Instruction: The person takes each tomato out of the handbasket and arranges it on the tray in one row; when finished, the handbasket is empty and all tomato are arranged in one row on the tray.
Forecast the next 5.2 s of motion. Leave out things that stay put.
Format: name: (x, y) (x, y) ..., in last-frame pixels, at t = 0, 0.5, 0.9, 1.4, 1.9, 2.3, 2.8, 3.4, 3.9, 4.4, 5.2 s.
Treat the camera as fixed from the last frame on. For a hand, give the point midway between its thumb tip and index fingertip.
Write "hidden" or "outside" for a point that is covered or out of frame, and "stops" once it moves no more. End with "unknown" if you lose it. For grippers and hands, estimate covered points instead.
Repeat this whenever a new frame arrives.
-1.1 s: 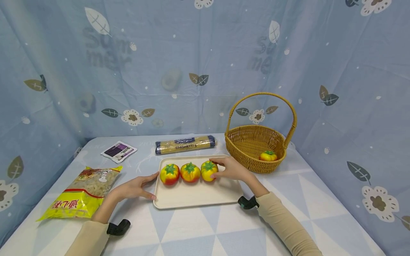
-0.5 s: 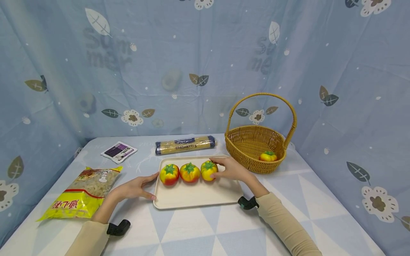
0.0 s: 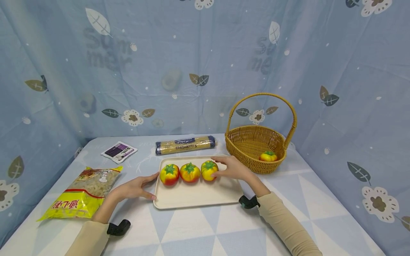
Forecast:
red and yellow tomato: (268, 157) (268, 157) (268, 157) (268, 157) (268, 157) (269, 157) (269, 157) (269, 156) (266, 151) (261, 148) (240, 153)
right hand: (210, 166) (220, 161) (238, 155) (256, 152) (265, 152) (264, 153) (265, 154) (264, 153) (262, 148) (258, 146) (238, 153)

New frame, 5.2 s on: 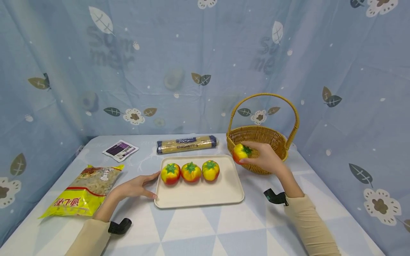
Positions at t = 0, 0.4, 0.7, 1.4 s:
red and yellow tomato: (242, 154) (235, 159) (232, 165) (229, 170)
right hand: (239, 153) (232, 159) (228, 164) (225, 168)

